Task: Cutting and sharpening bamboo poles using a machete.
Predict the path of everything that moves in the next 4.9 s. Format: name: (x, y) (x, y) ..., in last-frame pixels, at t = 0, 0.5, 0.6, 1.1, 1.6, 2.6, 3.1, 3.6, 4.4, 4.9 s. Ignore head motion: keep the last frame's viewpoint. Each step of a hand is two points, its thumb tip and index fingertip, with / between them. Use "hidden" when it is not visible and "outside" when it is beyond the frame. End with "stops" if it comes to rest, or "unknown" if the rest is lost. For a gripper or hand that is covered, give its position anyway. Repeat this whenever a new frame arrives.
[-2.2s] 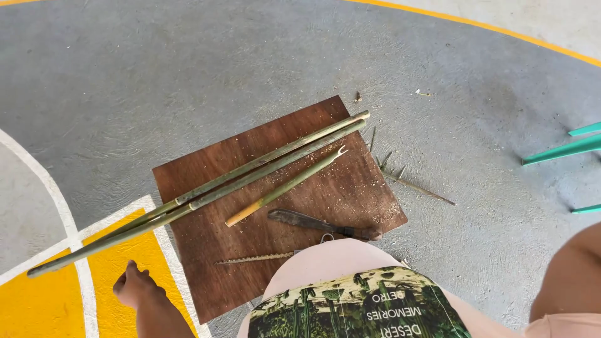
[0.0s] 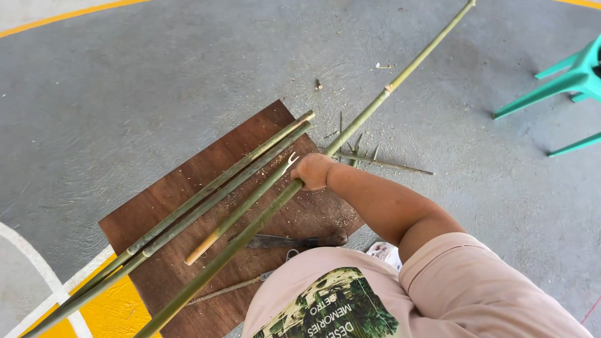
long green bamboo pole with pointed ends: (315, 167) (328, 163) (333, 161) (329, 172) (328, 175) (280, 274) (260, 275) (264, 275) (297, 230) (286, 239)
right hand: (301, 189)/(305, 184) (313, 192)/(314, 175) (318, 194)/(318, 177) (303, 225)/(293, 196) (288, 230)/(285, 219) (395, 149)/(392, 143) (332, 233)/(320, 207) (358, 191)/(358, 180) (316, 229)/(301, 213) (320, 231)/(307, 211)

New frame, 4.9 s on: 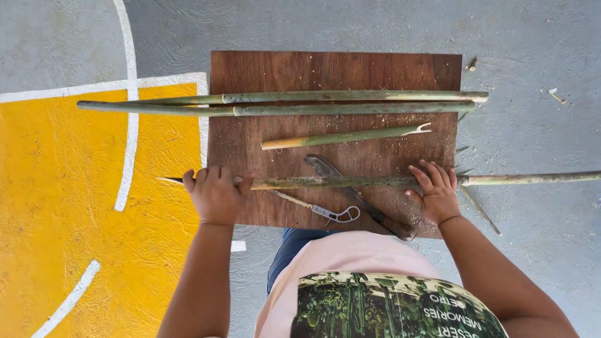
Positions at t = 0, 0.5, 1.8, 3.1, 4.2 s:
long green bamboo pole with pointed ends: (390, 181) (422, 185) (341, 171) (389, 167) (365, 151)
left hand: (252, 173)/(231, 181) (290, 172)/(263, 178) (212, 163)/(202, 175) (210, 186)/(197, 193) (174, 187)/(170, 186)
right hand: (406, 194)/(411, 168) (412, 197)/(432, 174) (364, 179)/(373, 160) (419, 156)/(415, 161) (413, 149)/(420, 154)

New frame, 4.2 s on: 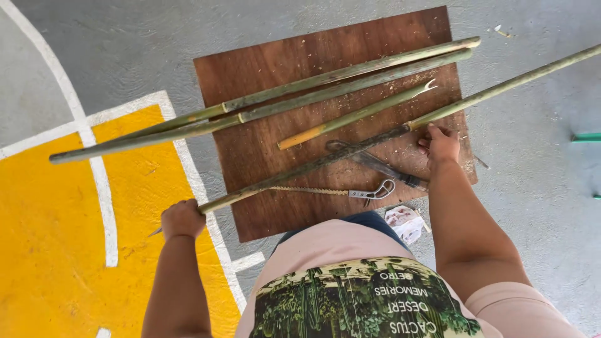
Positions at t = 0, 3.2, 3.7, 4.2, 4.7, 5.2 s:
long green bamboo pole with pointed ends: (390, 134) (405, 159) (422, 168) (442, 179) (394, 159) (333, 172)
left hand: (199, 212)/(194, 212) (238, 194)/(227, 177) unknown
right hand: (430, 124)/(436, 128) (304, 196)/(295, 181) (447, 174)/(465, 150) (380, 192)/(397, 189) (373, 177)/(382, 142) (436, 171)/(440, 167)

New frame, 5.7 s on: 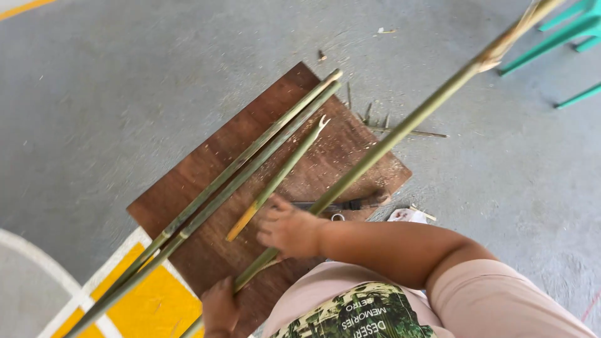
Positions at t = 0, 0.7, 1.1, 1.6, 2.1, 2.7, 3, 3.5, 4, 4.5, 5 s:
long green bamboo pole with pointed ends: (338, 187) (327, 161) (322, 180) (318, 176) (321, 154) (321, 146) (320, 147) (318, 149) (321, 148) (325, 146) (329, 151)
machete: (336, 205) (336, 205) (336, 205) (340, 194) (465, 152) (365, 116) (356, 132) (348, 126) (320, 170) (373, 114) (335, 142)
left hand: (238, 288)/(230, 282) (242, 259)/(227, 244) (298, 214)/(281, 208) (292, 211)/(279, 212) (290, 201)/(275, 204) (290, 196)/(276, 193) (287, 198)/(276, 195) (290, 198)/(281, 195) (285, 206)/(276, 202) (287, 203)/(279, 198) (291, 200)/(282, 196)
right hand: (282, 254)/(267, 238) (344, 158)/(339, 142) (347, 180)/(345, 162) (366, 196)/(362, 184) (461, 186)/(469, 183) (390, 142)/(387, 137) (373, 144)/(375, 133) (382, 139)/(381, 137) (369, 162)/(365, 156) (387, 137)/(392, 139) (375, 150)/(375, 140)

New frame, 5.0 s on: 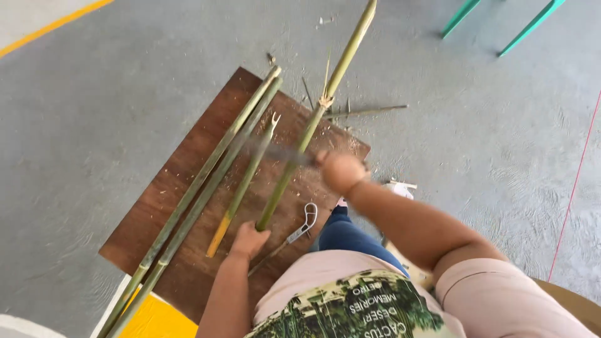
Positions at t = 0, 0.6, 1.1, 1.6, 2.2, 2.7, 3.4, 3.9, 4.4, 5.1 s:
long green bamboo pole with pointed ends: (293, 162) (282, 152) (282, 150) (288, 154) (287, 159) (285, 150) (276, 149) (280, 154) (284, 149) (292, 147)
machete: (293, 157) (280, 180) (282, 166) (272, 194) (333, 111) (329, 100) (262, 149) (305, 129) (323, 100) (266, 151)
left hand: (267, 227)/(260, 223) (259, 222)/(252, 217) (260, 221)/(252, 217) (263, 219)/(255, 214) (261, 223)/(255, 219) (261, 219)/(253, 217) (255, 213)/(246, 211) (260, 207)/(249, 211) (260, 220)/(251, 219) (264, 219)/(257, 216)
right hand: (333, 157)/(332, 145) (326, 178)/(321, 163) (323, 164)/(322, 153) (308, 186)/(306, 177) (351, 136)/(355, 127) (350, 118)/(358, 114) (311, 165)/(308, 160) (322, 168)/(327, 149) (344, 142)/(341, 139) (317, 158)/(320, 154)

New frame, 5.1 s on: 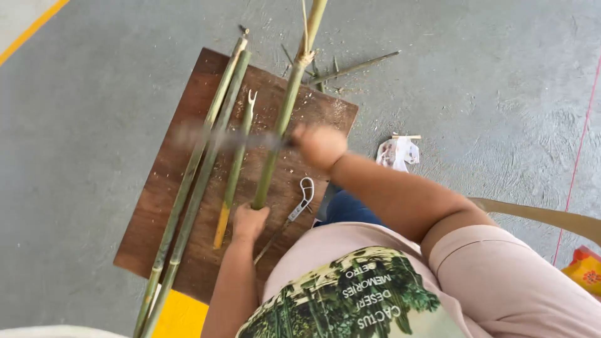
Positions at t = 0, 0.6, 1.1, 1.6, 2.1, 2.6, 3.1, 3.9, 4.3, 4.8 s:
long green bamboo pole with pointed ends: (281, 130) (274, 136) (276, 130) (279, 136) (273, 136) (269, 139) (275, 140) (271, 138) (281, 153) (285, 161)
machete: (252, 140) (248, 202) (256, 192) (263, 131) (272, 125) (365, 57) (288, 120) (355, 82) (271, 151) (286, 112)
left hand: (264, 207)/(257, 205) (261, 211)/(257, 213) (262, 212)/(257, 209) (262, 214)/(257, 212) (258, 212)/(252, 211) (260, 220)/(256, 219) (261, 218)/(257, 217) (256, 217)/(252, 215) (273, 233)/(266, 233) (276, 251)/(272, 249)
right hand: (307, 139)/(308, 134) (295, 185)/(294, 176) (297, 178)/(301, 170) (319, 149)/(318, 135) (324, 143)/(322, 124) (380, 86)/(383, 78) (328, 148)/(330, 142) (356, 130)/(363, 121) (309, 171)/(311, 157) (282, 175)/(293, 143)

